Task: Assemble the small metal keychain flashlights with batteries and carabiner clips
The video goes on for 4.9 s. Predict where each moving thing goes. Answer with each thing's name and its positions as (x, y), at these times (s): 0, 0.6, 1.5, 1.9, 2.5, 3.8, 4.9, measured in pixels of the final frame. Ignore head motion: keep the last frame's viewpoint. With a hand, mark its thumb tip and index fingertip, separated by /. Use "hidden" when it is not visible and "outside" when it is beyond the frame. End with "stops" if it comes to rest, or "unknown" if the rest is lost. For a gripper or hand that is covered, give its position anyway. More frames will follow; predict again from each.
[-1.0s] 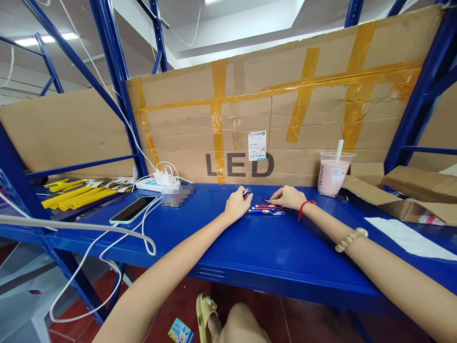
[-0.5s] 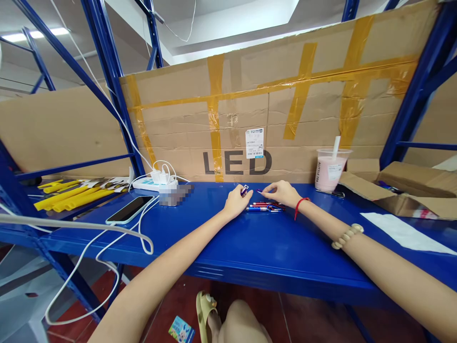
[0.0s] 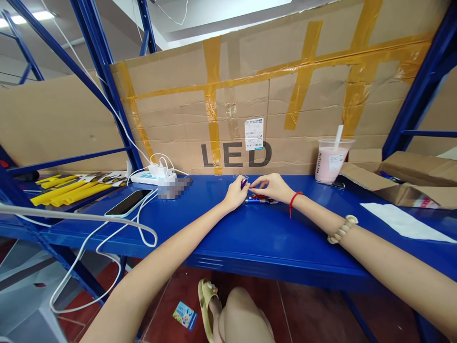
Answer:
blue metal flashlight: (257, 186) (258, 187) (256, 188) (257, 185) (256, 174) (254, 177) hidden
left hand: (247, 184)/(246, 186) (247, 182)/(246, 185) (248, 179)/(244, 184) (248, 178)/(244, 183) (251, 181)/(246, 182) (250, 180)/(251, 181) (264, 197)/(264, 188)
right hand: (251, 190)/(251, 189) (251, 190)/(250, 190) (250, 188)/(251, 189) (252, 184)/(255, 191) (255, 174)/(253, 177) (253, 175)/(250, 168) (267, 177)/(268, 185)

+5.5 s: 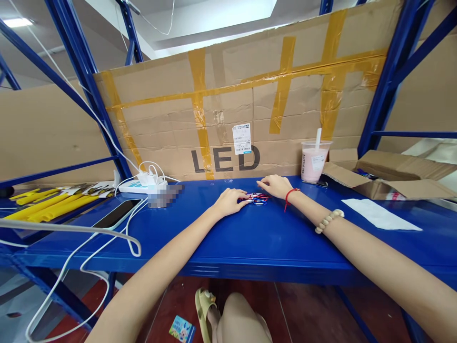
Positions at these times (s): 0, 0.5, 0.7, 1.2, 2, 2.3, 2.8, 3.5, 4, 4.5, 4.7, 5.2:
bunch of red and blue metal flashlights: (255, 198) (221, 191) (213, 190) (207, 192) stops
blue metal flashlight: hidden hidden hidden hidden (233, 190) (237, 192) (242, 195) (241, 196) (242, 197) (241, 193) (240, 192) (242, 195)
left hand: (250, 200)/(252, 199) (222, 194)/(222, 193) (211, 194)/(214, 193) (215, 194)/(212, 190) (230, 196)/(233, 196) (243, 198)/(248, 200) (233, 192)/(234, 191) (235, 191)/(234, 193) (234, 190)/(232, 196) (237, 188)/(235, 189) (236, 187)/(234, 190) (230, 181)/(232, 189)
right hand: (258, 182)/(260, 188) (254, 187)/(256, 193) (254, 190)/(254, 193) (254, 193)/(250, 192) (253, 194)/(248, 192) (249, 191)/(241, 187) (240, 198)/(235, 194) (237, 201)/(240, 200) (238, 198)/(239, 196) (237, 193)/(239, 197) (238, 193)/(236, 193) (238, 196)/(240, 199)

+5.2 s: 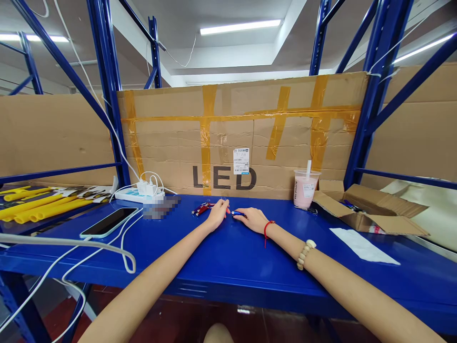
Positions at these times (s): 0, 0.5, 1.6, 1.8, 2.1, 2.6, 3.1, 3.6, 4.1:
right hand: (234, 215)/(235, 217) (233, 216)/(232, 215) (232, 217)/(228, 210) (232, 217)/(230, 213) stops

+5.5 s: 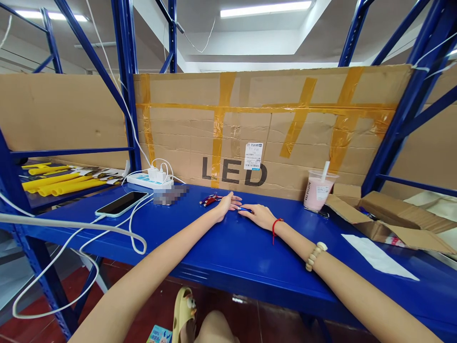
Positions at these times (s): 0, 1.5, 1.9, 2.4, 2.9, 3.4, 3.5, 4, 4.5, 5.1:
blue metal flashlight: (246, 210) (245, 209) (264, 204) (269, 207) (275, 210) stops
left hand: (232, 192)/(244, 200) (236, 195)/(240, 202) (223, 201)/(218, 196) (225, 201)/(218, 197) (239, 208)/(240, 207) (239, 209)/(242, 205) (239, 208)/(243, 204) (244, 207)/(249, 202) (242, 205)/(244, 203) (238, 205)/(236, 208)
right hand: (240, 211)/(238, 211) (245, 206)/(244, 209) (263, 204)/(262, 204) (258, 207)/(250, 206) (247, 211)/(241, 210) (245, 211)/(242, 206) (243, 211)/(240, 208) (241, 212)/(241, 214) stops

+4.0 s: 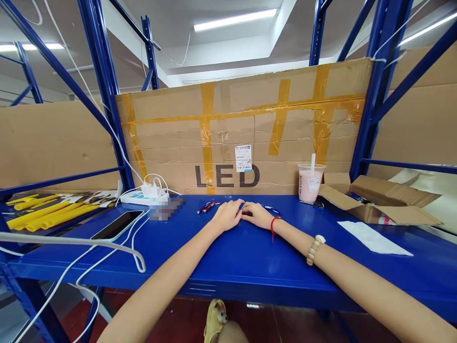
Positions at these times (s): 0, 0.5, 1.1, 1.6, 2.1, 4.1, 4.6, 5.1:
left hand: (241, 211)/(245, 205) (238, 209)/(241, 207) (235, 209)/(234, 212) (237, 210)/(233, 218) (237, 208)/(232, 215) unknown

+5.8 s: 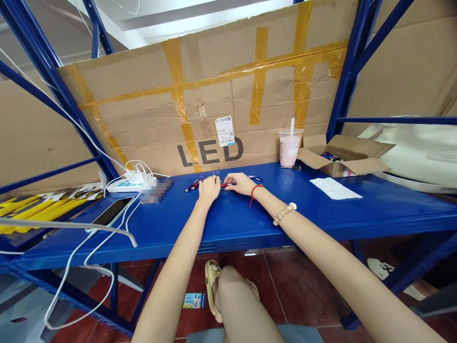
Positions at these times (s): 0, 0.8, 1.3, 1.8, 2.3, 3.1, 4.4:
left hand: (217, 176)/(219, 184) (223, 177)/(221, 187) (224, 178)/(223, 186) (226, 182)/(226, 188) (227, 180)/(226, 186) (213, 173)/(216, 182) (214, 171)/(219, 180)
right hand: (226, 189)/(225, 184) (226, 188)/(230, 188) (224, 179)/(229, 190) (225, 181)/(229, 191) (223, 188)/(229, 192) (224, 190)/(229, 191) (224, 185)/(228, 187)

